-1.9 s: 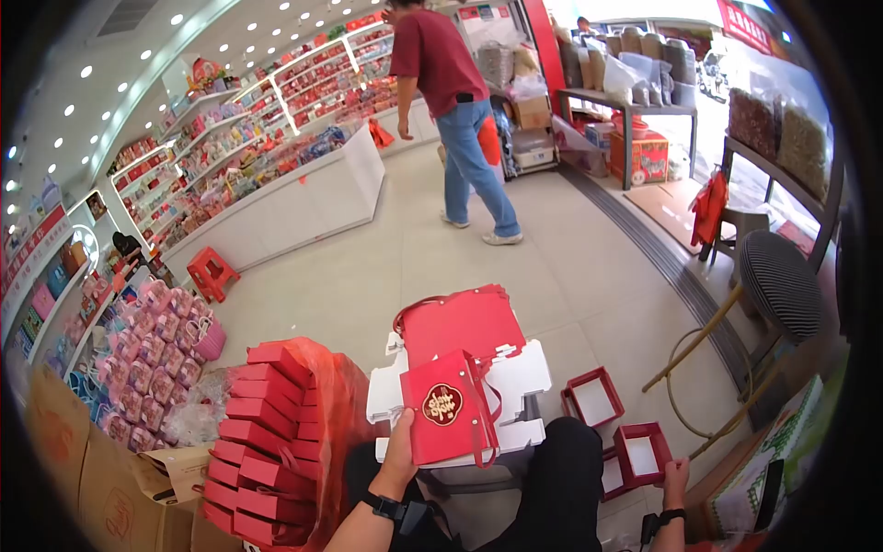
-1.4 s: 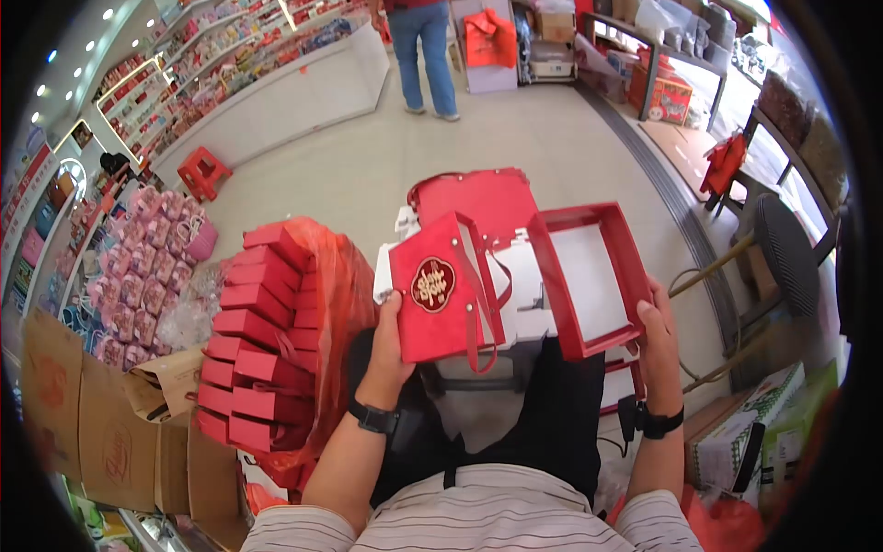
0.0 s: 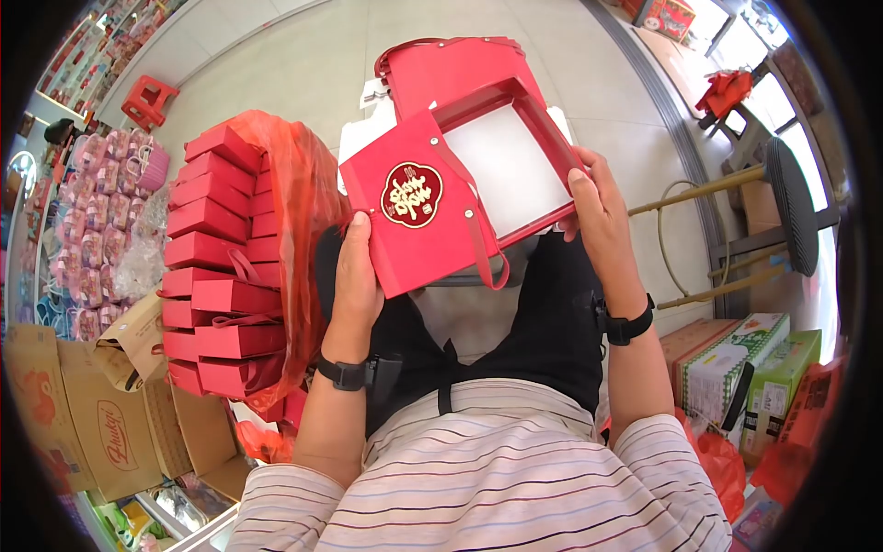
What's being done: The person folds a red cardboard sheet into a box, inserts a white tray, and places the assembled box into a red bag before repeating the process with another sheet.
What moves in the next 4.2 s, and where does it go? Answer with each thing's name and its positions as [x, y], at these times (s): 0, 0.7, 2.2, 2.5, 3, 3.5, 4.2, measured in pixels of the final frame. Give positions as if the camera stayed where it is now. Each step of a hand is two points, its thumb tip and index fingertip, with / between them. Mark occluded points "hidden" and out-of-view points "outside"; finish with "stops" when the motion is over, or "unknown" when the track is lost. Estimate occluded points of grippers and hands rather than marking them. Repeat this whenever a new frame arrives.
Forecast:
red gift box sleeve with gold emblem and handles: [417, 201] [405, 208] [413, 213] [357, 217] [237, 176] [231, 224] [231, 248]
red tray with white interior: [502, 166] [482, 172] hidden hidden hidden hidden hidden
left hand: [356, 212]/[387, 200] [343, 215]/[375, 207] [349, 222]/[365, 199] [303, 219]/[261, 158] [213, 200]/[201, 149] [209, 240]/[200, 205] [203, 261]/[208, 233]
right hand: [578, 171]/[565, 157] [553, 169]/[541, 160] [464, 229]/[467, 206] [422, 242]/[427, 194] [434, 213]/[433, 163] [459, 207]/[454, 174] [461, 206]/[455, 177]

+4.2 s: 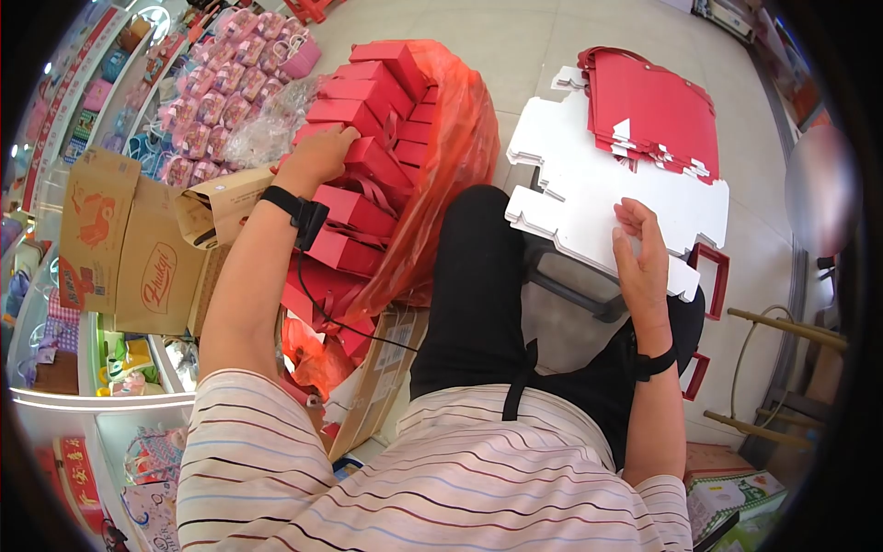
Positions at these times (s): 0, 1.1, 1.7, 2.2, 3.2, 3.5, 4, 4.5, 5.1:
red gift box sleeve with gold emblem and handles: [653, 113] [653, 113] [664, 100] [693, 115] [695, 163] [659, 179] [637, 176] [638, 175] [581, 103]
left hand: [337, 160]/[353, 136] [607, 97]/[597, 90] [622, 85]/[617, 100] [648, 119]/[654, 133] [626, 140]/[614, 102] [602, 145]/[587, 124] [583, 146]/[581, 146] [584, 167]/[575, 148] [535, 120]/[552, 95]
right hand: [620, 232]/[627, 202] [712, 208]/[728, 175] [685, 185]/[702, 162] [721, 203]/[724, 201] [722, 244]/[713, 234] [696, 247]/[692, 250] [676, 239]/[678, 248] [674, 238]/[681, 247] [692, 206]/[716, 187]

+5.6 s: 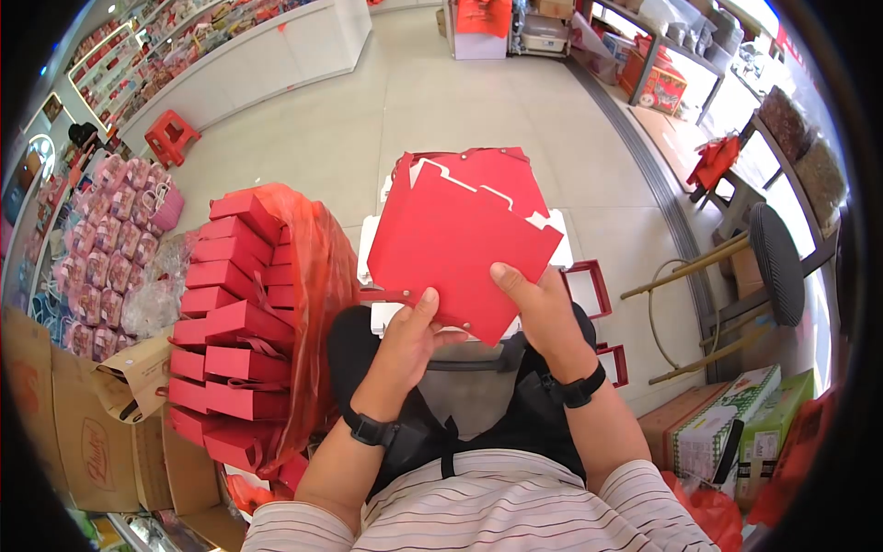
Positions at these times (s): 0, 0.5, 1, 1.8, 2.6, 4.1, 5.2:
red gift box sleeve with gold emblem and handles: [458, 251] [477, 272] [485, 264] [475, 282] [470, 299] [473, 294] [477, 259]
left hand: [432, 290]/[455, 286] [437, 274]/[400, 248] [446, 266]/[405, 225] [416, 267]/[415, 235] [421, 279]/[430, 248] [416, 256]/[433, 245] [443, 256]/[454, 242]
right hand: [498, 264]/[489, 247] [529, 268]/[518, 257] [510, 286]/[511, 269] [538, 252]/[516, 227] [516, 277]/[505, 256] [520, 268]/[513, 255] [554, 359]/[578, 327]

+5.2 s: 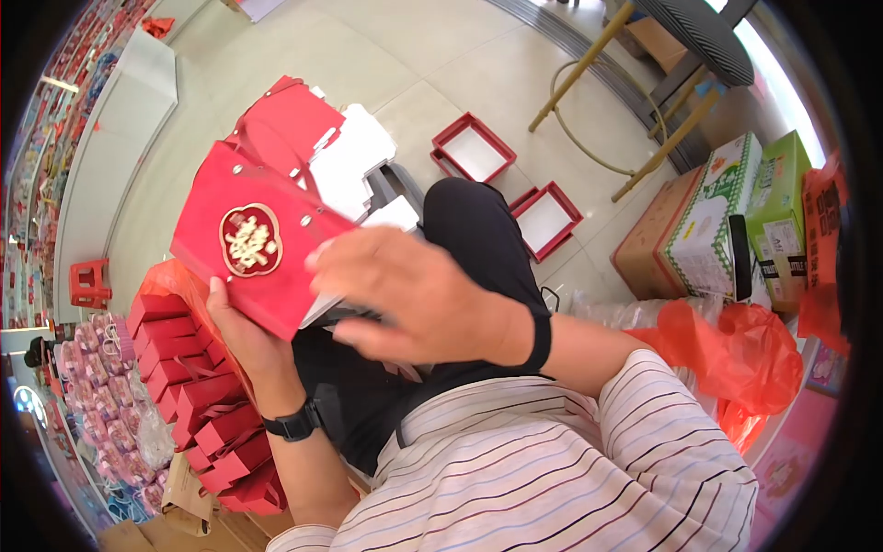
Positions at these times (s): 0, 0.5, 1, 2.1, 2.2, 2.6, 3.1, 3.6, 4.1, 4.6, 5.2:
red gift box sleeve with gold emblem and handles: [259, 241] [320, 213] [315, 205] [242, 339] [240, 346] [245, 370] [230, 386] [227, 394] [244, 375] [273, 365] [94, 404]
red tray with white interior: [544, 221] [543, 219] [546, 227] [377, 180] [374, 211] [383, 292] [376, 305] [376, 317] [357, 298] hidden hidden
left hand: [215, 275]/[231, 243] [257, 267]/[255, 245] [261, 265]/[256, 240] [233, 327]/[246, 290] [232, 330]/[245, 292] [238, 341]/[247, 298] [226, 349]/[232, 303] [223, 353]/[227, 308] [239, 345]/[241, 304] [236, 353]/[203, 312] [102, 359]/[71, 358]
right hand: [348, 323]/[324, 285] [574, 202]/[576, 204] [565, 230]/[566, 237] [421, 180]/[452, 173] [412, 209]/[443, 195] [383, 234]/[378, 170] [380, 244]/[369, 230] [373, 253]/[362, 239] [323, 245]/[332, 205] [277, 322]/[272, 246] [298, 327]/[280, 278]

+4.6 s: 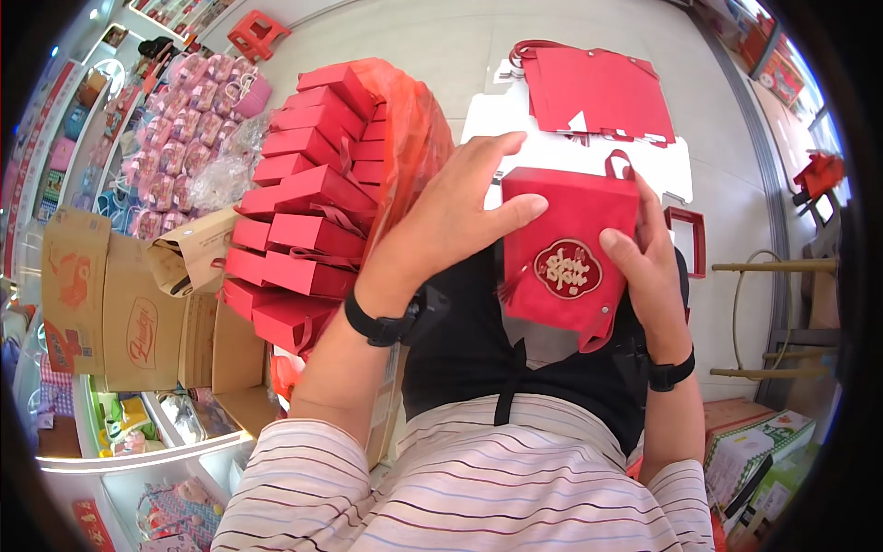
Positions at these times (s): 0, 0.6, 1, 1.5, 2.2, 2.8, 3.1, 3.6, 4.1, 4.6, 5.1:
red gift box sleeve with gold emblem and handles: [568, 251] [361, 45] [316, 107] [337, 131] [337, 149] [351, 158] [346, 150] stops
left hand: [539, 205]/[517, 139] [336, 49]/[293, 11] [306, 101]/[275, 75] [330, 128]/[308, 104] [310, 159]/[315, 125] [349, 157]/[328, 137] [362, 148]/[337, 123] [564, 117]/[527, 94] [563, 97]/[523, 79] [565, 95]/[547, 112] [572, 88]/[552, 101]
right hand: [608, 227]/[624, 172] [605, 247]/[607, 196] [523, 249]/[516, 212] [514, 252]/[507, 224] [509, 257]/[505, 239] [542, 247]/[535, 231] [622, 216]/[617, 198] [627, 217]/[637, 186] [628, 214]/[637, 187] unknown

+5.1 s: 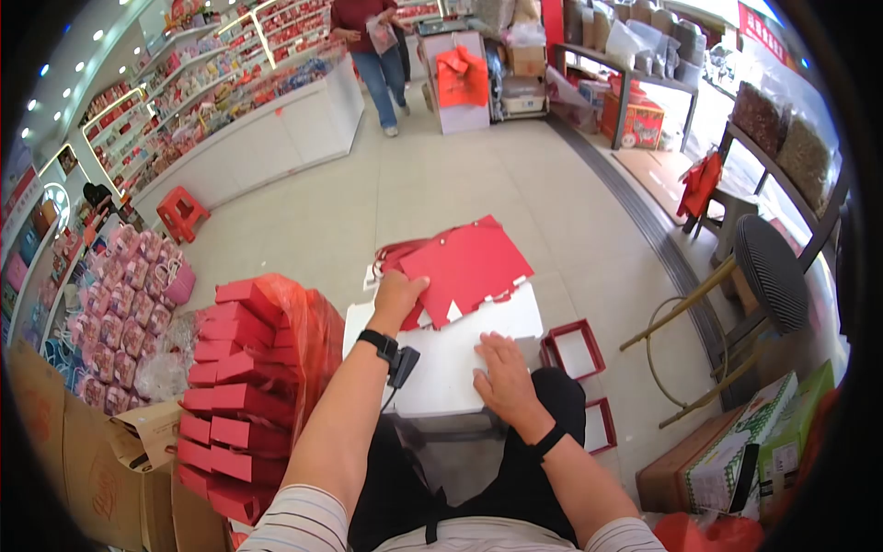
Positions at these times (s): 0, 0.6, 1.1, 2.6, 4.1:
flat red cardboard sleeve with handles: [465, 269] [467, 283] [539, 293] [438, 350] [445, 355]
left hand: [423, 278]/[411, 293] [420, 285]/[416, 294] [441, 319]/[438, 312] [375, 367]/[386, 376] [375, 378]/[385, 374]
right hand: [479, 372]/[480, 349] [479, 366]/[492, 337] [530, 330]/[529, 318] [487, 382]/[482, 372] [498, 370]/[490, 374]

